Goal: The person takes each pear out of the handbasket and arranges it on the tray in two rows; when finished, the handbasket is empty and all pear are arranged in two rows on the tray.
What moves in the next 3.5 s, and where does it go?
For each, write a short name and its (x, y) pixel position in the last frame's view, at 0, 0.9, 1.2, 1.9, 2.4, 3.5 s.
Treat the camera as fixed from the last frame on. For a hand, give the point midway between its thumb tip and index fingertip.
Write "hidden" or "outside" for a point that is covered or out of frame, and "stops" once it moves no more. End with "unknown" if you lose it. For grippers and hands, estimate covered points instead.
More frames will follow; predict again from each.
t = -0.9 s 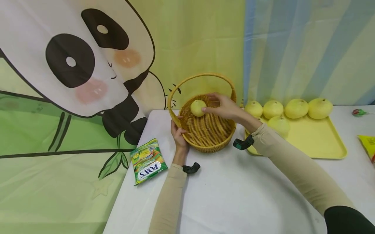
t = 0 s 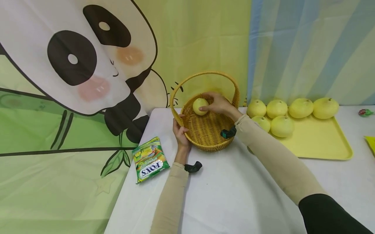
yellow pear: (200, 107) (197, 118) (206, 119) (257, 113) (305, 113) (309, 126)
right hand: (200, 102) (193, 118) (200, 119) (253, 108) (304, 107) (305, 122)

